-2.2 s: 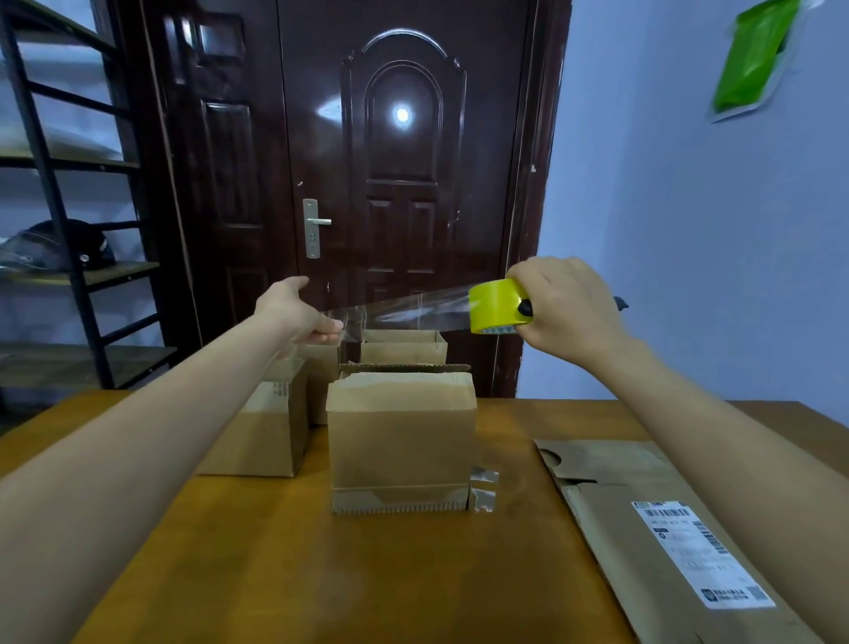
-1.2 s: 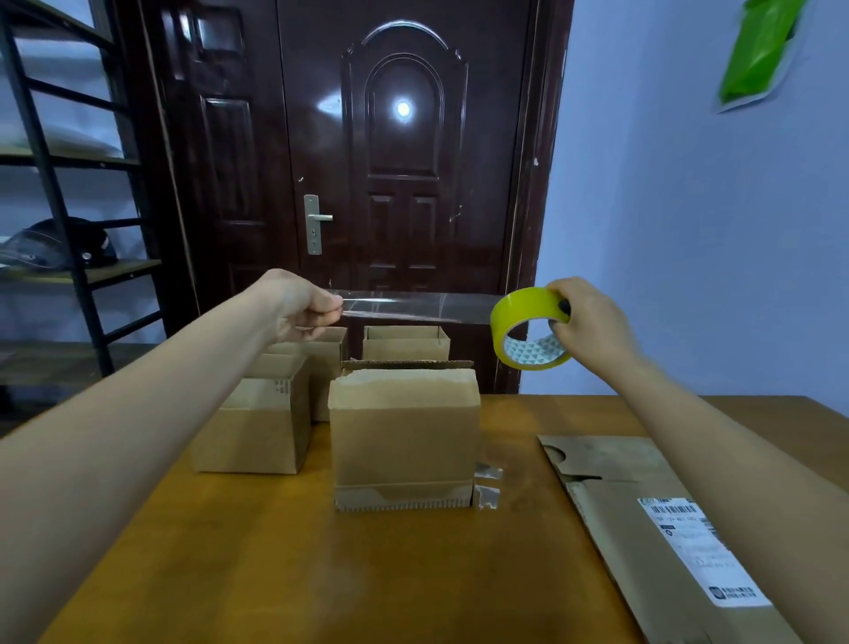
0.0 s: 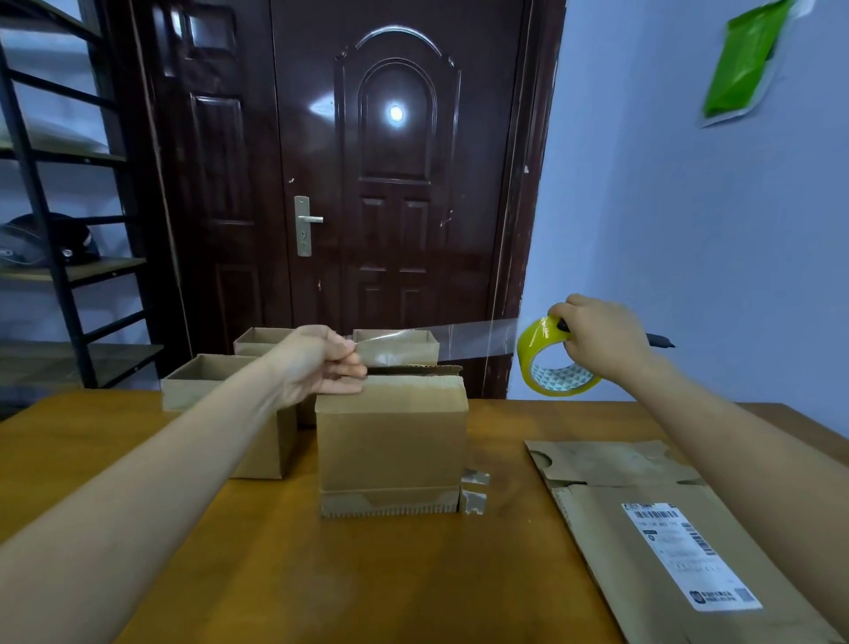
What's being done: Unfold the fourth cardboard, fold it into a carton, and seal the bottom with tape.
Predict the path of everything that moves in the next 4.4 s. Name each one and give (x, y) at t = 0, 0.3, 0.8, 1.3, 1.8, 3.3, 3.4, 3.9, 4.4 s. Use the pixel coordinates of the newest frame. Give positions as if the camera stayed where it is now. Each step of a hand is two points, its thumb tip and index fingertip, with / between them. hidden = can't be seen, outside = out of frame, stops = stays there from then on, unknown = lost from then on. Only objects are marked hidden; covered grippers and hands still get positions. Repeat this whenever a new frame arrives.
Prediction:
yellow tape roll: (557, 357) (554, 352) (550, 353) (541, 360) (520, 369) (501, 409) (500, 409) (494, 410) (502, 413)
black utility knife: (617, 333) (613, 330) (608, 331) (594, 335) (570, 341) (537, 371) stops
left hand: (352, 349)/(352, 350) (353, 349)/(351, 353) (354, 351)/(343, 345) (342, 354)/(348, 362) (323, 352)/(317, 349) (307, 366)/(310, 360) (306, 366)/(314, 358) (300, 371)/(297, 372) (310, 373)/(306, 370)
right hand: (573, 323)/(558, 317) (569, 319)/(554, 312) (563, 319)/(549, 309) (552, 328)/(538, 320) (530, 334)/(517, 331) (497, 375)/(487, 377) (493, 376)/(483, 374) (485, 376)/(474, 368) (493, 377)/(482, 370)

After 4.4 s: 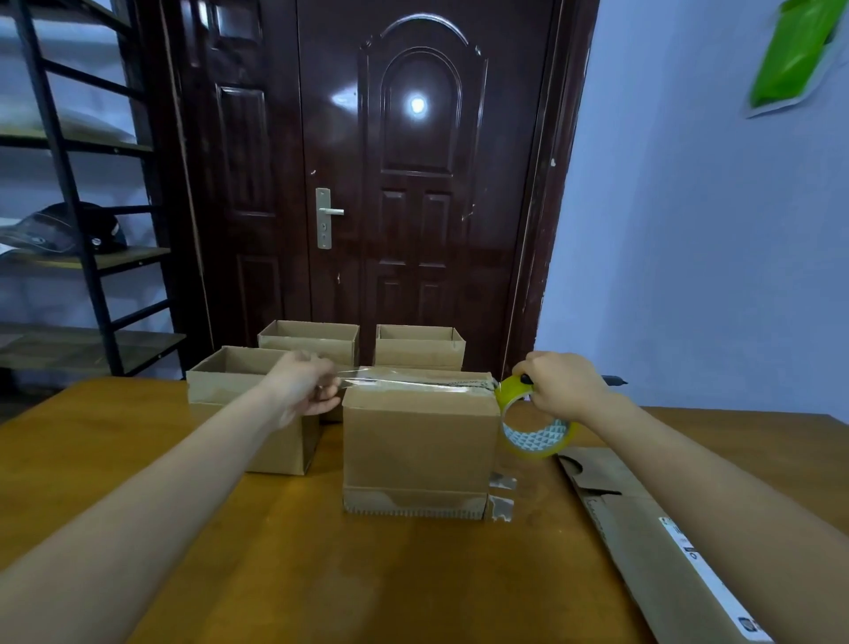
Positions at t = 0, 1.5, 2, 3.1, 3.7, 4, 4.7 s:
yellow tape roll: (535, 417) (537, 420) (529, 422) (519, 418) (512, 436) (510, 434) (505, 457)
black utility knife: (574, 380) (577, 386) (572, 393) (566, 411) (558, 426) (569, 430) (636, 408)
left hand: (336, 369)/(332, 366) (333, 426)/(344, 429) (383, 382)/(369, 360) (500, 426)/(467, 374) (497, 431)/(485, 377) stops
right hand: (525, 379)/(512, 371) (529, 384)/(513, 374) (529, 388)/(507, 377) (535, 410)/(535, 384) (535, 423)/(513, 394) (535, 416)/(511, 386) (634, 355)/(614, 364)

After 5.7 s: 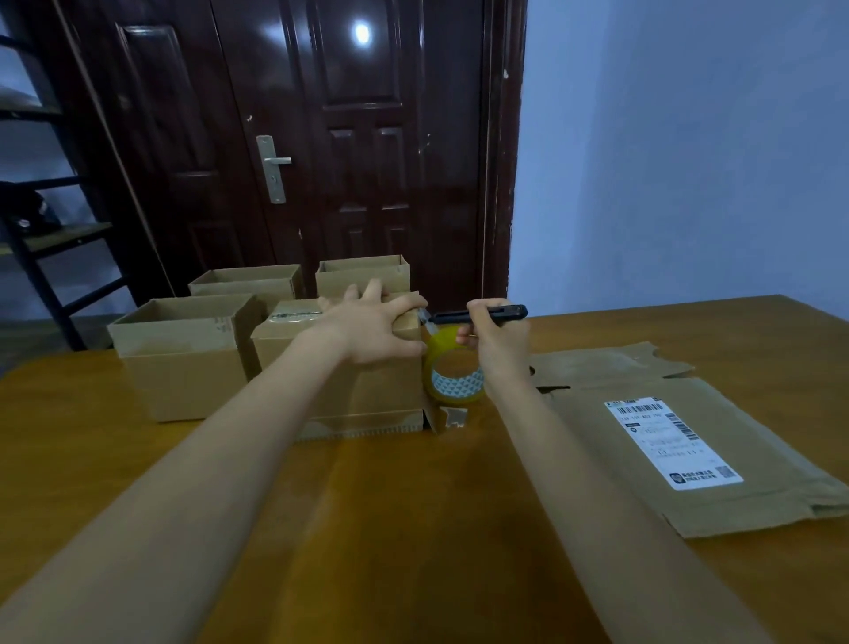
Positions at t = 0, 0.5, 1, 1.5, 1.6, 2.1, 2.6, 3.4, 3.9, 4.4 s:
yellow tape roll: (455, 368) (455, 368) (455, 368) (455, 368) (455, 368) (454, 370) (459, 370) (480, 384) (420, 418) (381, 439)
black utility knife: (475, 316) (483, 323) (475, 309) (466, 349) (467, 349) (493, 345) (492, 333) (530, 362) (486, 421) (436, 455)
left hand: (428, 341)/(427, 295) (430, 343)/(429, 296) (428, 341)/(427, 293) (431, 343)/(428, 295) (430, 344)/(428, 295) (429, 344)/(428, 305) (431, 343)/(426, 338) (491, 384)/(454, 365) (431, 450)/(409, 424) (394, 472)/(370, 445)
right hand: (473, 302)/(471, 302) (479, 310)/(470, 318) (450, 313)/(459, 312) (439, 338)/(442, 338) (442, 334)/(442, 338) (460, 328)/(460, 340) (464, 332)/(463, 334) (484, 349)/(481, 350) (446, 400)/(438, 395) (399, 416)/(395, 413)

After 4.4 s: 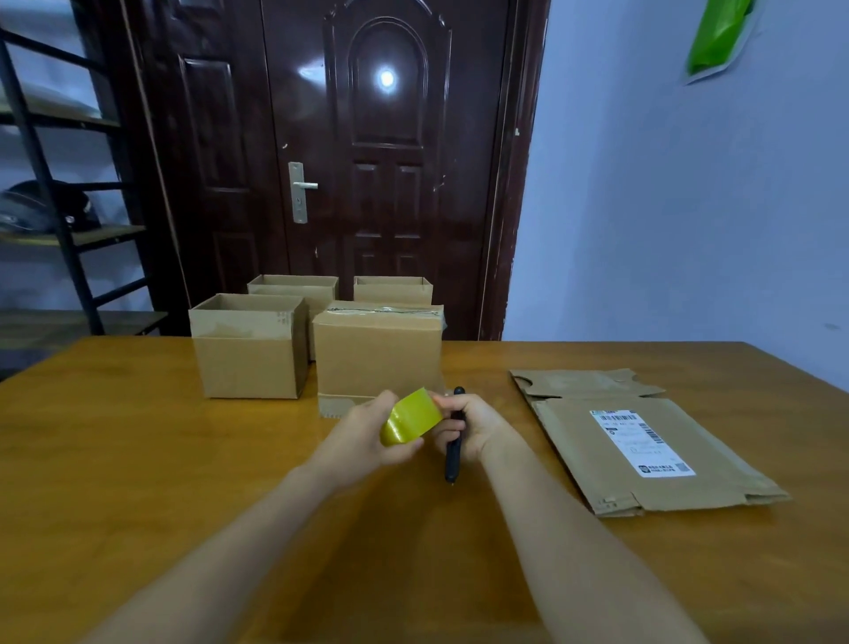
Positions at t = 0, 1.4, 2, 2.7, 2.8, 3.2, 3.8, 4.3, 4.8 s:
yellow tape roll: (413, 417) (383, 466) stops
black utility knife: (455, 434) (457, 350) (439, 367) (514, 325) (516, 323) (506, 316) (459, 390) stops
plain cardboard carton: (378, 360) (377, 362) (374, 362) (424, 323) (427, 328) (419, 280) (390, 352) (365, 346) (363, 347)
left hand: (425, 439)/(407, 418) (352, 281)/(328, 277) (357, 307)/(326, 319) (362, 303)/(363, 297) (360, 288)/(365, 294) (353, 269)/(360, 283) (334, 372)/(331, 378) (326, 379)/(307, 361) (328, 381)/(298, 364)
right hand: (427, 401)/(424, 398) (444, 332)/(450, 300) (412, 354)/(427, 324) (501, 283)/(486, 294) (503, 280)/(491, 294) (490, 275)/(483, 278) (446, 361)/(444, 361) (434, 374)/(420, 359) (442, 369)/(430, 364)

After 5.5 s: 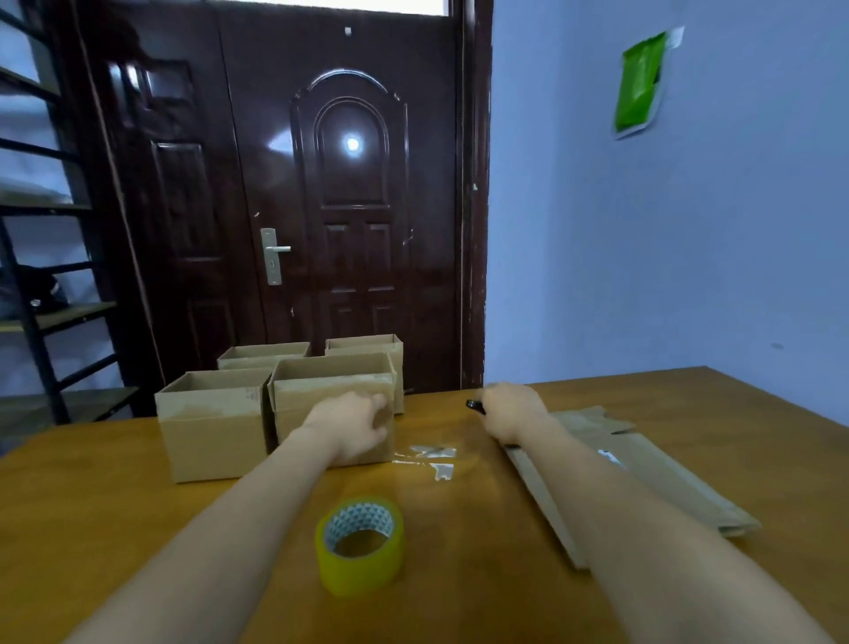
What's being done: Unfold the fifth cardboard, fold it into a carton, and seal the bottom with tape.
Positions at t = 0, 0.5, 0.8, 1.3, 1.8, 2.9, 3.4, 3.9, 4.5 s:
black utility knife: (496, 414) (613, 416) (686, 463) (681, 473) (656, 428) (546, 430) (535, 440) (534, 435) (539, 433)
cardboard carton with shipping label: (621, 478) (621, 478) (621, 478) (603, 473) (534, 365) (437, 423) (426, 420) (432, 420) (443, 418)
left hand: (391, 421)/(389, 397) (507, 431)/(496, 410) (537, 457)/(520, 442) (546, 450)/(526, 436) (511, 321)/(530, 292) (345, 388)/(326, 360) (328, 401)/(344, 382) (354, 411)/(354, 380) (366, 370)/(364, 344)
right hand: (487, 408)/(487, 412) (606, 410)/(610, 414) (666, 451)/(667, 454) (662, 460)/(669, 475) (639, 394)/(633, 400) (534, 388)/(528, 390) (524, 399)/(518, 395) (520, 392)/(508, 393) (517, 411)/(514, 420)

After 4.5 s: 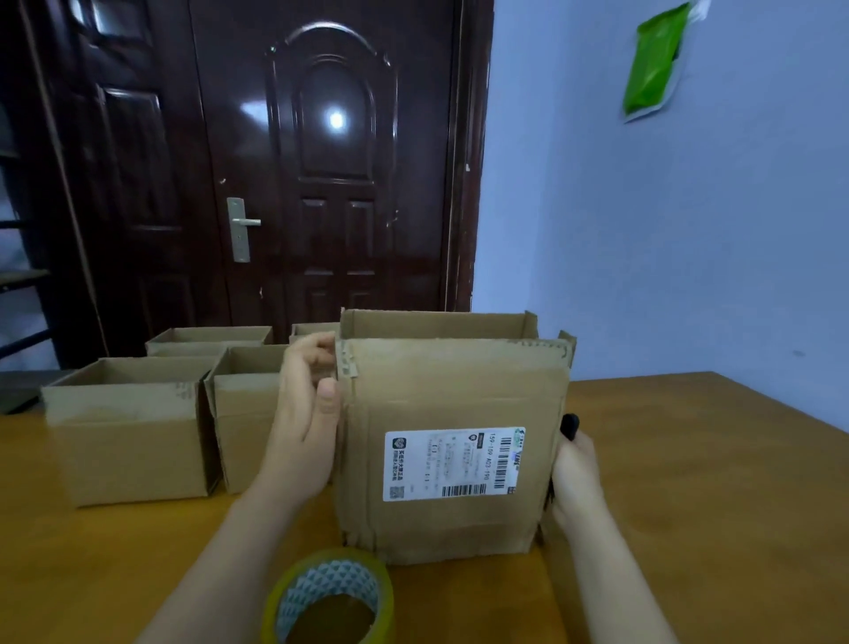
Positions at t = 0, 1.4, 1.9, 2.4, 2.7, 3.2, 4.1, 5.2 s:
black utility knife: (561, 454) (562, 349) (548, 363) (546, 371) (550, 366) (548, 368) (544, 373) (535, 370)
cardboard carton with shipping label: (448, 441) (418, 416) (423, 417) (420, 420) (420, 420) (429, 428) (432, 444) (434, 453)
left hand: (338, 369)/(338, 329) (285, 306)/(381, 336) (378, 351)/(401, 336) (338, 401)/(352, 367) (369, 367)/(370, 339) (373, 364)/(354, 301) (372, 370)/(387, 368) (396, 408)/(388, 362)
right hand: (531, 424)/(529, 436) (530, 299)/(512, 330) (498, 326)/(484, 355) (506, 318)/(479, 351) (513, 316)/(489, 342) (492, 327)/(475, 342) (493, 350)/(487, 360) (490, 368)/(496, 376)

